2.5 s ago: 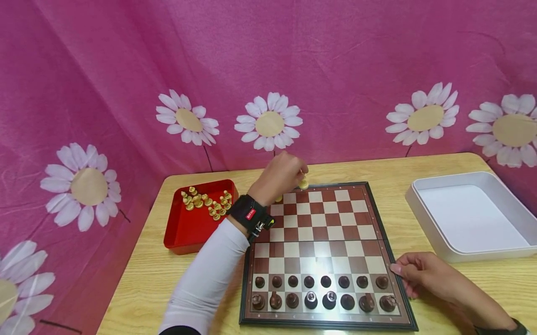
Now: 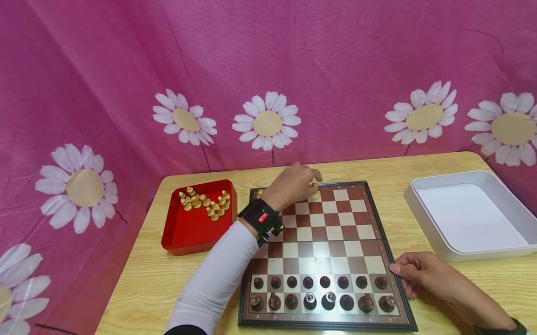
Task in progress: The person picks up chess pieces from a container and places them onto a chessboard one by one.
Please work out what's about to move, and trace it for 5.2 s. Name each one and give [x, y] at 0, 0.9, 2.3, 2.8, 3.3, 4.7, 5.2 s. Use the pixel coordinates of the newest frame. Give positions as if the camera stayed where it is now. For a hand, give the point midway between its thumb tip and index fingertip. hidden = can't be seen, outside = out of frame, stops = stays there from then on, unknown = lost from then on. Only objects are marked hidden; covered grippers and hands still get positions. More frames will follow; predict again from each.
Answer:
left hand: [320, 184] [288, 177] [213, 186] [197, 197] [195, 201] [194, 198] [192, 195]

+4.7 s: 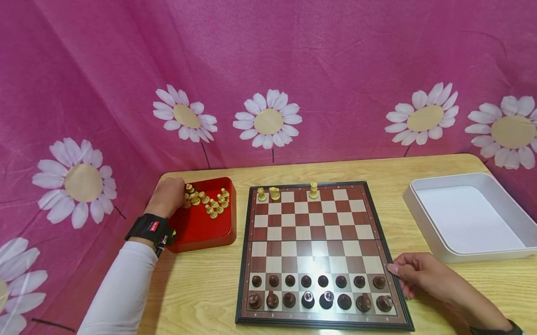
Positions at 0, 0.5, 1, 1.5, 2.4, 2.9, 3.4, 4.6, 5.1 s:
cream chess bishop: [186, 201] [182, 199] [187, 193] [209, 181] [246, 172] [265, 172] [279, 178] [288, 194] [287, 195]
left hand: [193, 196] [191, 193] [197, 189] [215, 173] [251, 166] [269, 166] [285, 172] [293, 186] [292, 185]

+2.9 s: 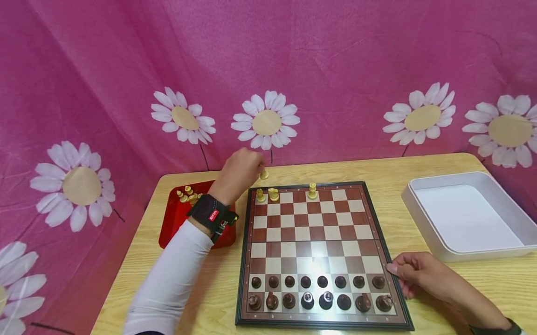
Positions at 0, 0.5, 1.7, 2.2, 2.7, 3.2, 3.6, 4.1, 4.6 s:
cream chess bishop: [263, 173] [278, 179] [287, 195] stops
left hand: [267, 167] [283, 173] [292, 186] [290, 186] [291, 186] [287, 183] [260, 174] [224, 170] [200, 178]

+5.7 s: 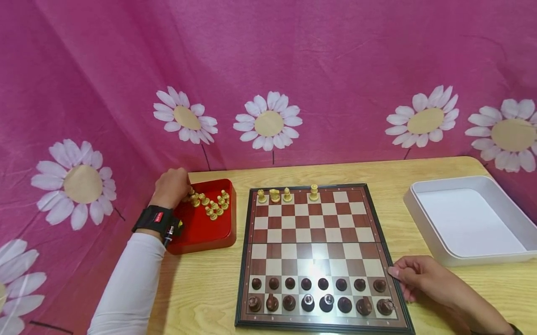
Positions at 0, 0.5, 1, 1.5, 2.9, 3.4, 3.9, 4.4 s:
cream chess king: [191, 192] [192, 192] [193, 192] [193, 192] [210, 180] [229, 180] [245, 179] [259, 180]
left hand: [197, 185] [195, 184] [200, 185] [199, 185] [216, 169] [234, 170] [248, 172] [261, 172]

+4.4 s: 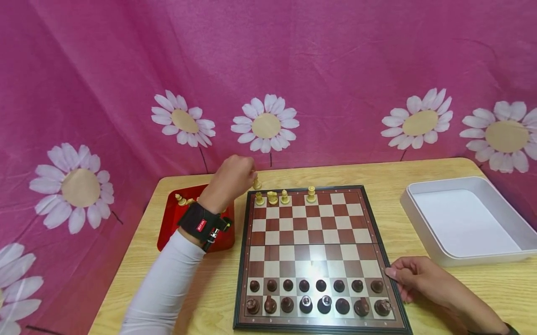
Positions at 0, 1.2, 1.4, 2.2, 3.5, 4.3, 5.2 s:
cream chess king: [256, 181] [293, 187] [296, 191] [298, 196] stops
left hand: [258, 175] [296, 179] [298, 182] [302, 188] [301, 183] [273, 173] [229, 178]

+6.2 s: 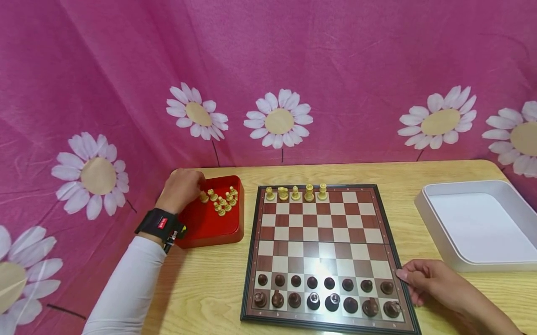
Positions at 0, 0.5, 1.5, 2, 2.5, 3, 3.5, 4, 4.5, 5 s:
cream chess bishop: hidden [196, 193] [192, 202] [193, 203] [194, 195] [195, 186] [214, 174] [246, 164] [267, 162] [295, 159]
left hand: [210, 183] [203, 190] [197, 193] [200, 196] [203, 189] [204, 182] [219, 169] [244, 160] [265, 156] [293, 153]

